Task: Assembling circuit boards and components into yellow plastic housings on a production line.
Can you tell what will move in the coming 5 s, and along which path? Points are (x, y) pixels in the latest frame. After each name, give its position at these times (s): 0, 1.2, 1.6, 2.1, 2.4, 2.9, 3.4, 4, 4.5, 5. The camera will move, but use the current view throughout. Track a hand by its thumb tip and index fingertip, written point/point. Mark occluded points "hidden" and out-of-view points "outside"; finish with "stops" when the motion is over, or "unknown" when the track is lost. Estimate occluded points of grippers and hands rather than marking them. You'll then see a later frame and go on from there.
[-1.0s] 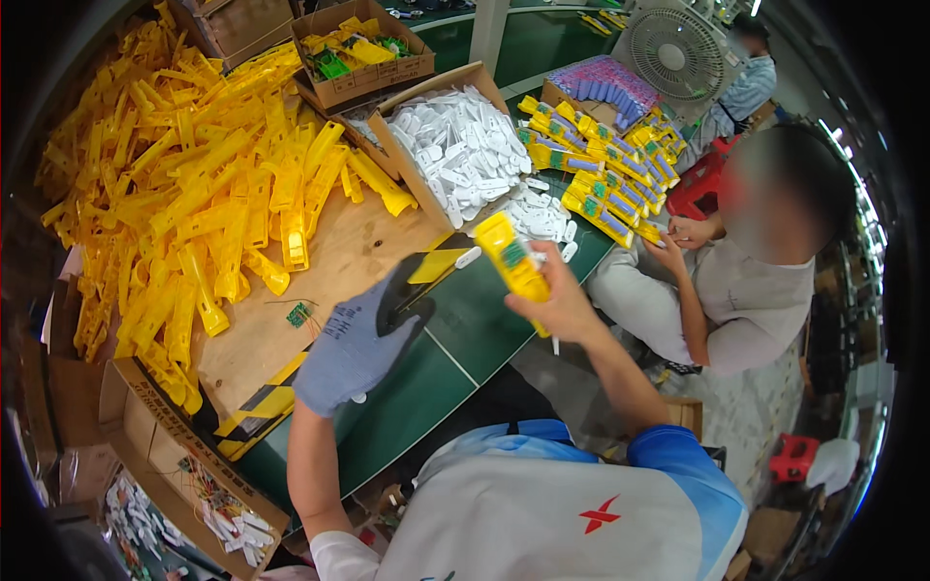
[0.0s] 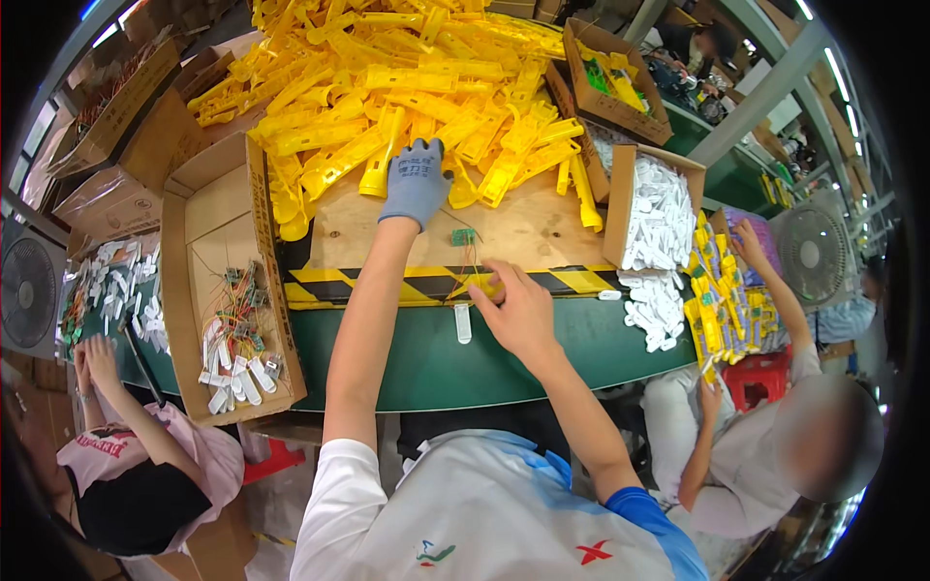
green circuit board with wires: (462, 237) (473, 218) (550, 172) (568, 156) (562, 150) (485, 115) (531, 138) (541, 159) (506, 171) (505, 153)
yellow plastic housing: hidden (424, 86) (416, 86) (508, 145) (500, 150) (456, 164) (480, 176) (495, 175) (490, 189) (493, 176)
left hand: (451, 179)/(436, 147) (428, 116)/(396, 67) (447, 105)/(386, 41) (534, 173)/(513, 90) (532, 171)/(508, 104) (467, 127)/(429, 92) (497, 142)/(467, 96) (479, 109)/(485, 97) (462, 102)/(499, 128) (470, 99)/(497, 112)
right hand: (478, 290)/(491, 268) (477, 224)/(479, 211) (543, 187)/(555, 168) (579, 173)/(570, 147) (577, 168)/(571, 129) (520, 203)/(506, 176) (559, 164)/(550, 141) (565, 171)/(554, 158) (529, 175)/(517, 162) (526, 160)/(518, 148)

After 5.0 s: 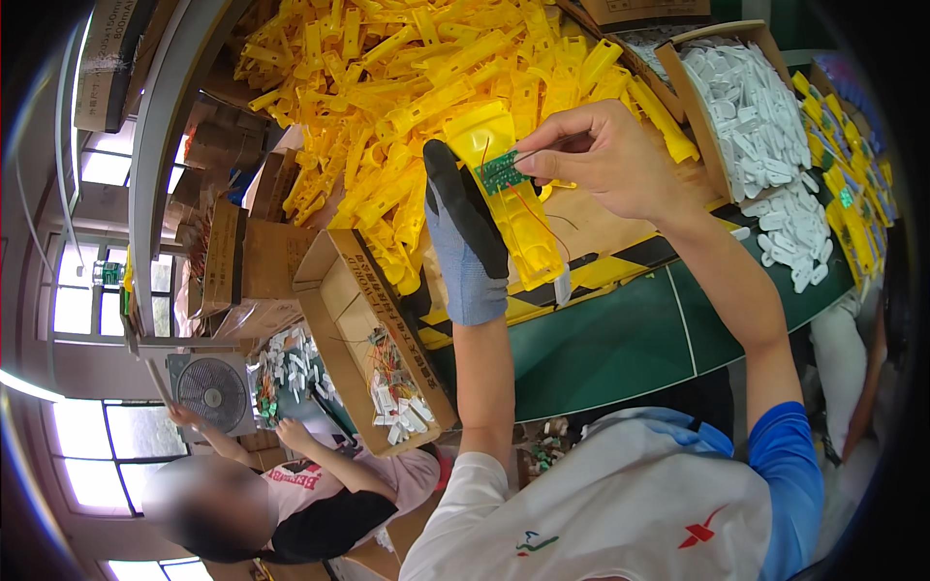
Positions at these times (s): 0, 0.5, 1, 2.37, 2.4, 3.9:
green circuit board with wires: (501, 173) (505, 142) (505, 146) (515, 154) (508, 156) (536, 159)
yellow plastic housing: (507, 199) (512, 172) (515, 176) (538, 196) (530, 197) (522, 142)
small white plastic piece: (740, 234) (740, 234) (740, 234) (710, 264) (703, 258) (565, 146)
left hand: (427, 151)/(477, 127) (491, 154)/(482, 130) (504, 153)/(485, 123) (504, 158)/(500, 121) (508, 156)/(503, 123) (545, 179)/(523, 142)
right hand: (526, 167)/(516, 154) (530, 134)/(529, 125) (526, 143)/(537, 155) (710, 268)/(710, 255) (705, 260)/(703, 248) (565, 177)/(555, 131)

